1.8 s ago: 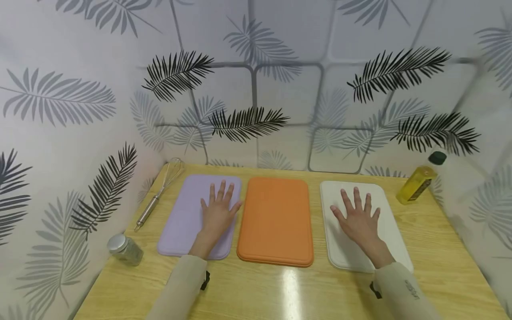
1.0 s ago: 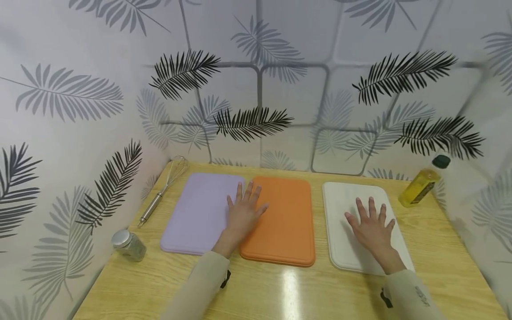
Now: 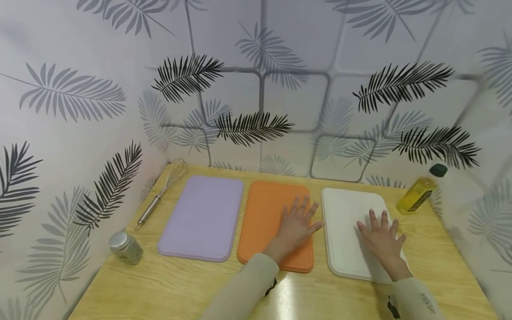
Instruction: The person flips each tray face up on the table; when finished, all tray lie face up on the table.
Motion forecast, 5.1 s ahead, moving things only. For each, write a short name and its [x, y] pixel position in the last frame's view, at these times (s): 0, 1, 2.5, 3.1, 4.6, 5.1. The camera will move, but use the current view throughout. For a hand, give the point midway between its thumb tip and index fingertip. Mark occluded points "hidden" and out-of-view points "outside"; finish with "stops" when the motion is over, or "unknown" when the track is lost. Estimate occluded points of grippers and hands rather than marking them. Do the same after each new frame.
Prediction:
left hand: [316, 208] [341, 226] [341, 237] [341, 238] [341, 233] [345, 240]
right hand: [358, 212] [365, 215] [371, 217] [380, 215] [390, 213] [390, 211]

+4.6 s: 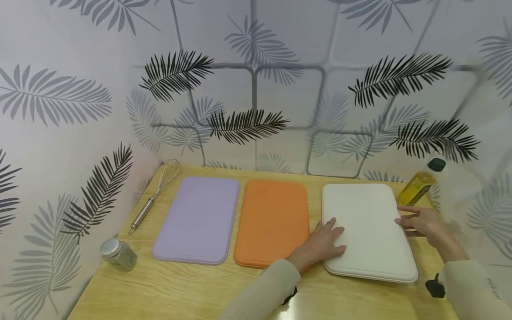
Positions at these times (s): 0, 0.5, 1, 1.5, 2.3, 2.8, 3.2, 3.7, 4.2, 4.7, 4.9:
white tray: [366, 230] [367, 229] [367, 228] [368, 228] [372, 225] [372, 224] [373, 222] [371, 217] [369, 213] [363, 209] [361, 208]
left hand: [339, 231] [343, 238] [344, 252] [342, 251] [345, 250] [347, 250] [350, 251] [353, 249] [360, 245] [360, 236] [360, 234]
right hand: [388, 210] [388, 208] [388, 206] [390, 205] [393, 197] [392, 193] [388, 188] [380, 180] [374, 175] [363, 172] [361, 172]

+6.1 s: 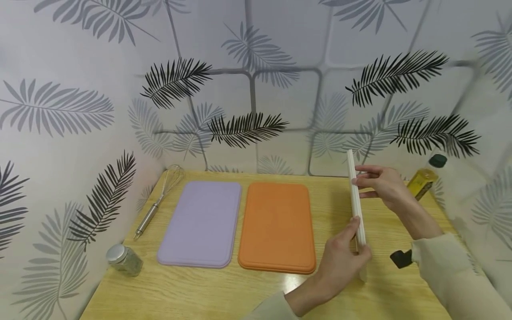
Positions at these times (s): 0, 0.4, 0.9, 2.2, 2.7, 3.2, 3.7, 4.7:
white tray: [357, 209] [354, 211] [356, 217] [359, 223] [362, 231] [367, 233] [371, 233] [371, 233]
left hand: [356, 224] [353, 225] [343, 223] [331, 212] [328, 210] [324, 216] [325, 221] [325, 232]

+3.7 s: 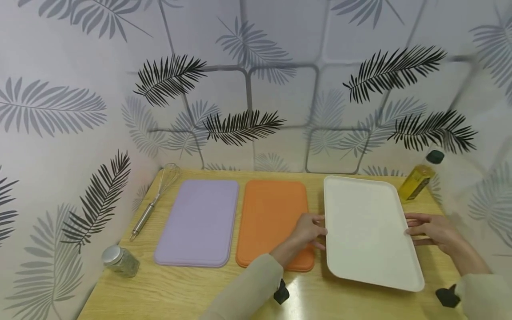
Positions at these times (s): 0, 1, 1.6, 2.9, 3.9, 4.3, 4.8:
left hand: [323, 219] [323, 230] [322, 228] [322, 228] [277, 202] [259, 208] [257, 212]
right hand: [393, 219] [390, 217] [389, 218] [391, 216] [342, 204] [325, 201] [304, 204]

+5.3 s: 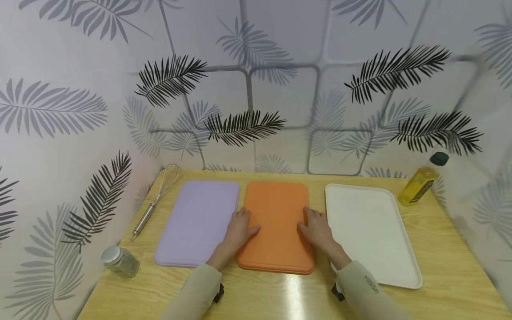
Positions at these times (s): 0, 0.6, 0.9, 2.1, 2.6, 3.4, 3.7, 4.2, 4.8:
orange tray: [277, 226] [277, 226] [278, 226] [284, 223] [288, 222] [291, 217] [291, 216] [293, 214] [289, 210]
left hand: [256, 215] [257, 215] [258, 215] [265, 218] [268, 237] [272, 244] [273, 244] [278, 244] [282, 240]
right hand: [300, 211] [300, 210] [303, 208] [313, 199] [315, 194] [315, 187] [314, 183] [309, 177] [301, 172]

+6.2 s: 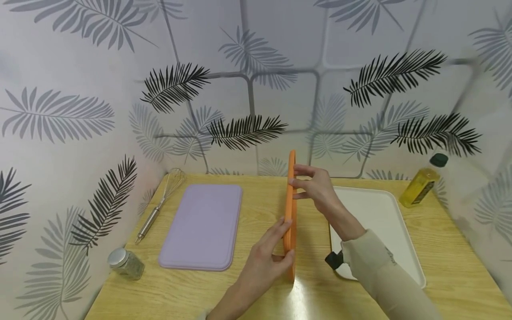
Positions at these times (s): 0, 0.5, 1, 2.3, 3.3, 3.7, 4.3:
orange tray: [290, 213] [290, 214] [286, 216] [281, 217] [281, 221] [281, 227] [283, 229]
left hand: [292, 230] [290, 230] [281, 229] [258, 223] [248, 215] stops
right hand: [290, 173] [288, 172] [299, 207] [304, 219] [310, 220] [311, 221] [317, 217]

